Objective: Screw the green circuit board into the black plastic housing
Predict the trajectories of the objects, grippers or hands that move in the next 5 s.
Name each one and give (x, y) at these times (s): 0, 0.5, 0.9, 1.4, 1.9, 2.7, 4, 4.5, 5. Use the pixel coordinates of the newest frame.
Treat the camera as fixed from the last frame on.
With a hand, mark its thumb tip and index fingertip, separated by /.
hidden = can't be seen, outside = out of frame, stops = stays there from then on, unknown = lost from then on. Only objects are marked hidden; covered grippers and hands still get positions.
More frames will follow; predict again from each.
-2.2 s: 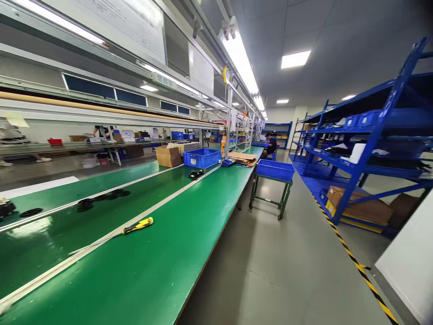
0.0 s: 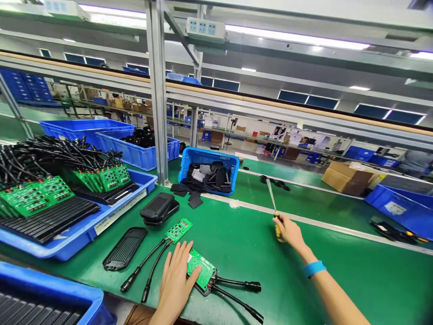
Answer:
yellow and black screwdriver: (276, 215) (241, 248) (242, 242) (249, 249) stops
green circuit board with cables: (200, 270) (200, 269) (201, 270) (186, 284) (151, 323) outside outside outside (173, 321)
black plastic housing: (206, 289) (204, 291) (205, 291) (169, 282) outside outside outside outside (156, 317)
left hand: (194, 263)/(192, 244) (195, 265)/(193, 243) (195, 266)/(191, 245) (184, 283)/(171, 256) (152, 303)/(160, 284) outside/(162, 303) outside/(159, 304) outside/(161, 322) outside/(192, 306)
right hand: (276, 220)/(278, 223) (218, 248)/(223, 257) (238, 244)/(238, 246) unknown

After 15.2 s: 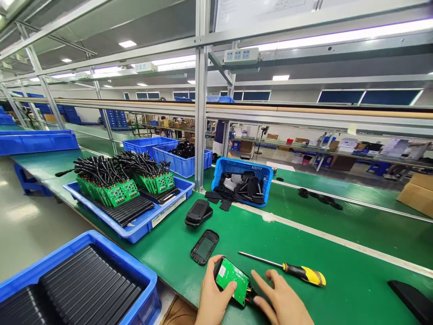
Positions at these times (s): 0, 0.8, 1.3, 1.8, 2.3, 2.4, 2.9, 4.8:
yellow and black screwdriver: (287, 268) (273, 257) (279, 260) (288, 266) stops
green circuit board with cables: (232, 280) (237, 280) (237, 282) (222, 276) (206, 291) (204, 296) (196, 305) (187, 306)
black plastic housing: (218, 270) (242, 302) (242, 305) (225, 294) (189, 277) (186, 280) (175, 292) (167, 290)
left hand: (234, 282)/(225, 260) (230, 277)/(228, 254) (231, 279)/(228, 254) (222, 277)/(208, 248) (201, 273)/(210, 267) (201, 278)/(209, 270) (191, 301)/(201, 283) (181, 291)/(194, 284)
right hand: (261, 291)/(254, 269) (261, 259)/(263, 265) (266, 265)/(265, 265) (265, 283)/(265, 277) outside outside outside outside/(222, 318)

